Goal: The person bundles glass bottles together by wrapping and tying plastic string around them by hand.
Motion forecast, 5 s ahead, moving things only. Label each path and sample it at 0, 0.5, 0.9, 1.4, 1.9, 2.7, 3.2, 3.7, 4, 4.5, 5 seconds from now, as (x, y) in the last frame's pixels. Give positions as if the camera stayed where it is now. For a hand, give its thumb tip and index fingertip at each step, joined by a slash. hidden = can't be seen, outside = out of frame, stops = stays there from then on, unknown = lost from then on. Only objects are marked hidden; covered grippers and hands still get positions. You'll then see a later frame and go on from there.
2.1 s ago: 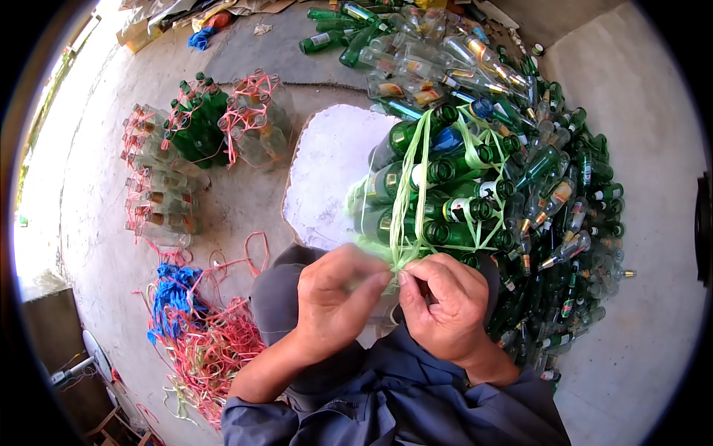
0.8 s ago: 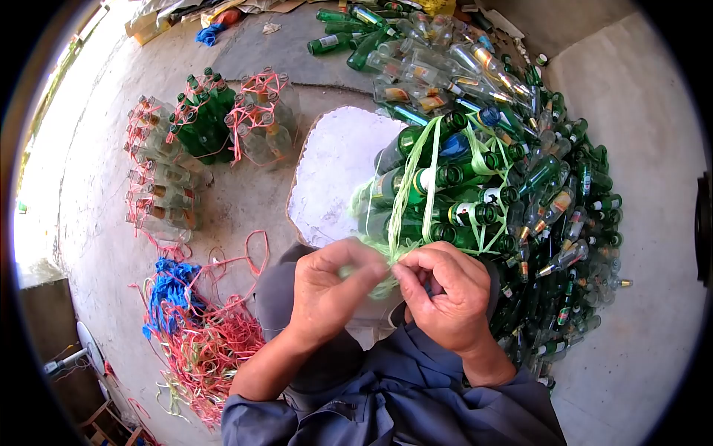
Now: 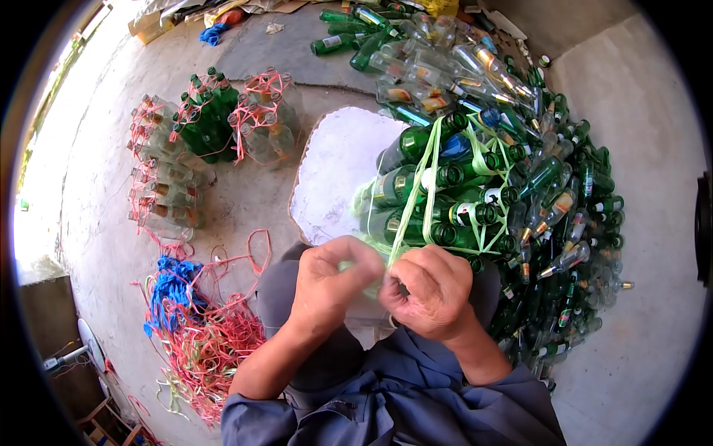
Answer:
light green plastic string: (400, 229) (395, 226) (403, 219) (413, 215) (404, 198) (391, 202) (392, 204) (391, 208) (388, 209) (392, 208) (396, 208)
left hand: (381, 265)/(374, 265) (378, 267)/(376, 263) (394, 249)/(392, 249) (405, 234)/(399, 236) (397, 225)/(393, 234) (380, 224)/(375, 235) (387, 220)/(383, 231) (388, 218)/(383, 229) (388, 220)/(385, 231) (390, 221)/(386, 236) (391, 224)/(385, 239)
right hand: (395, 270)/(400, 270) (400, 265)/(401, 263) (402, 272)/(409, 268) (411, 261)/(416, 263) (408, 257)/(417, 258) (408, 262)/(416, 255) (403, 263)/(411, 260) (395, 258)/(400, 251) (394, 256)/(396, 247) (401, 258)/(405, 247) (401, 255)/(411, 258)

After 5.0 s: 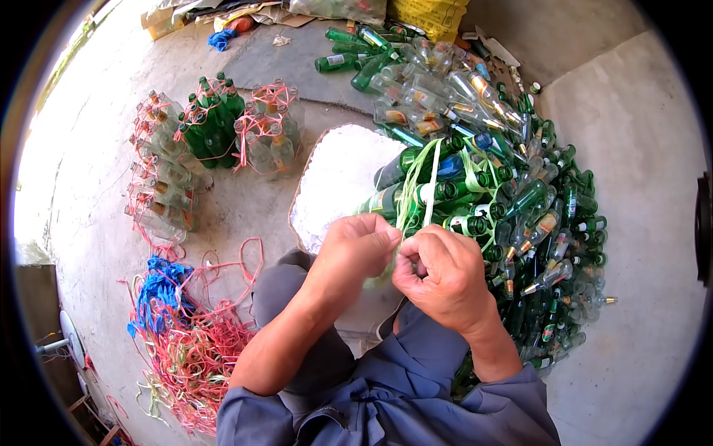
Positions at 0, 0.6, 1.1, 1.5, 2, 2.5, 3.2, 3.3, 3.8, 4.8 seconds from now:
light green plastic string: (402, 214) (391, 208) (395, 210) (398, 213) (378, 210) (389, 203) (379, 211) (379, 212) (392, 209) (388, 219)
left hand: (397, 229)/(391, 242) (383, 215)/(381, 227) (388, 218)/(385, 230) (392, 223)/(387, 232) (363, 193)/(362, 205) (382, 203)/(377, 215) (369, 200)/(363, 211) (368, 199)/(362, 211) (383, 203)/(376, 213) (376, 200)/(376, 215)
right hand: (405, 256)/(415, 257) (388, 278)/(395, 274) (413, 250)/(413, 238) (406, 262)/(408, 293) (347, 354)/(335, 326) (387, 247)/(395, 228) (349, 339)/(362, 339) (357, 362)/(370, 358) (400, 242)/(406, 230) (398, 247)/(403, 255)

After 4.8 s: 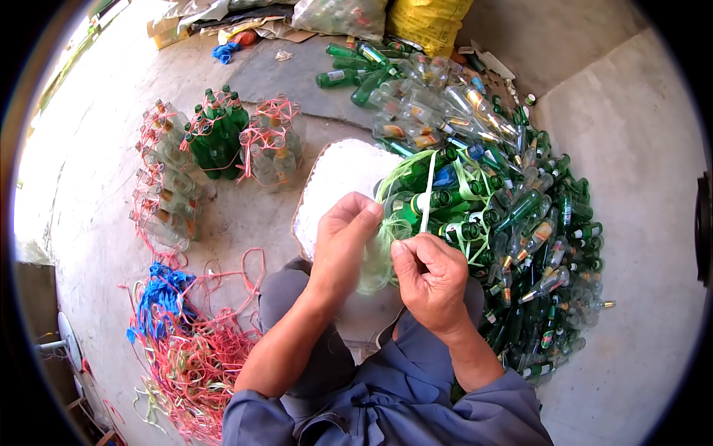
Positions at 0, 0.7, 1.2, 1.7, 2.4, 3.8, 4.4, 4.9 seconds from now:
left hand: (377, 206)/(377, 219) (380, 208)/(378, 217) (380, 197)/(378, 207) (374, 207)/(376, 214) (392, 221)/(388, 230) (385, 218)/(381, 231) stops
right hand: (397, 248)/(402, 255) (397, 256)/(410, 274) (324, 356)/(352, 364) (390, 291)/(398, 278) (406, 250)/(410, 242) (393, 268)/(398, 268) (418, 250)/(419, 252) (396, 250)/(401, 243)

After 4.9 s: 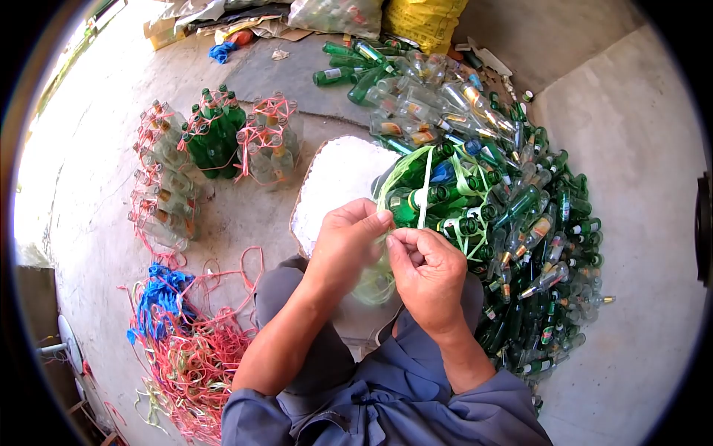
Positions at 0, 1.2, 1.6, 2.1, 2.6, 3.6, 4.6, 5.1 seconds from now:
light green plastic string: (384, 212) (384, 210) (385, 208) (392, 213) (399, 224) (424, 250) (393, 223) (397, 226)
left hand: (386, 212)/(379, 225) (380, 205)/(379, 215) (388, 210)/(384, 221) (396, 216)/(391, 230) (389, 232)/(388, 245) (385, 234)/(388, 240) (367, 227)/(368, 233) (382, 253)/(381, 243)
right hand: (394, 246)/(398, 238) (388, 242)/(392, 235) (388, 239)/(392, 237) (405, 243)/(410, 244) (407, 236)/(411, 241) (423, 372)/(437, 366) (394, 269)/(394, 250) (396, 254)/(394, 247)

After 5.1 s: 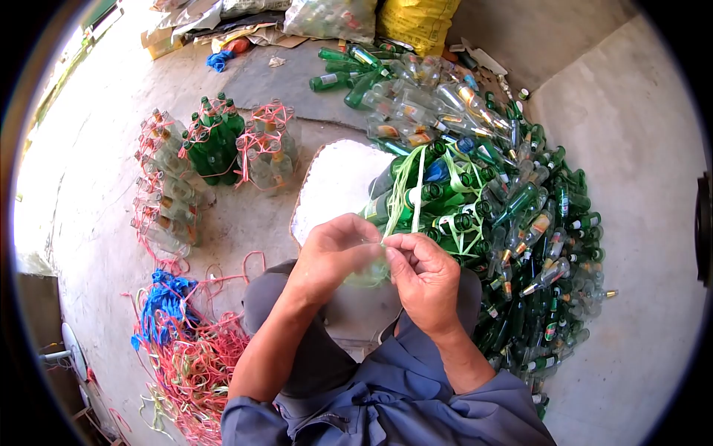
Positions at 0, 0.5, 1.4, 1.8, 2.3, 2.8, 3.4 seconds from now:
right hand: (390, 250)/(389, 243) (397, 246)/(396, 239) (392, 255)/(398, 246) (393, 253)/(397, 252) (387, 256)/(390, 250) (395, 242)/(397, 239) (402, 240)/(402, 246)

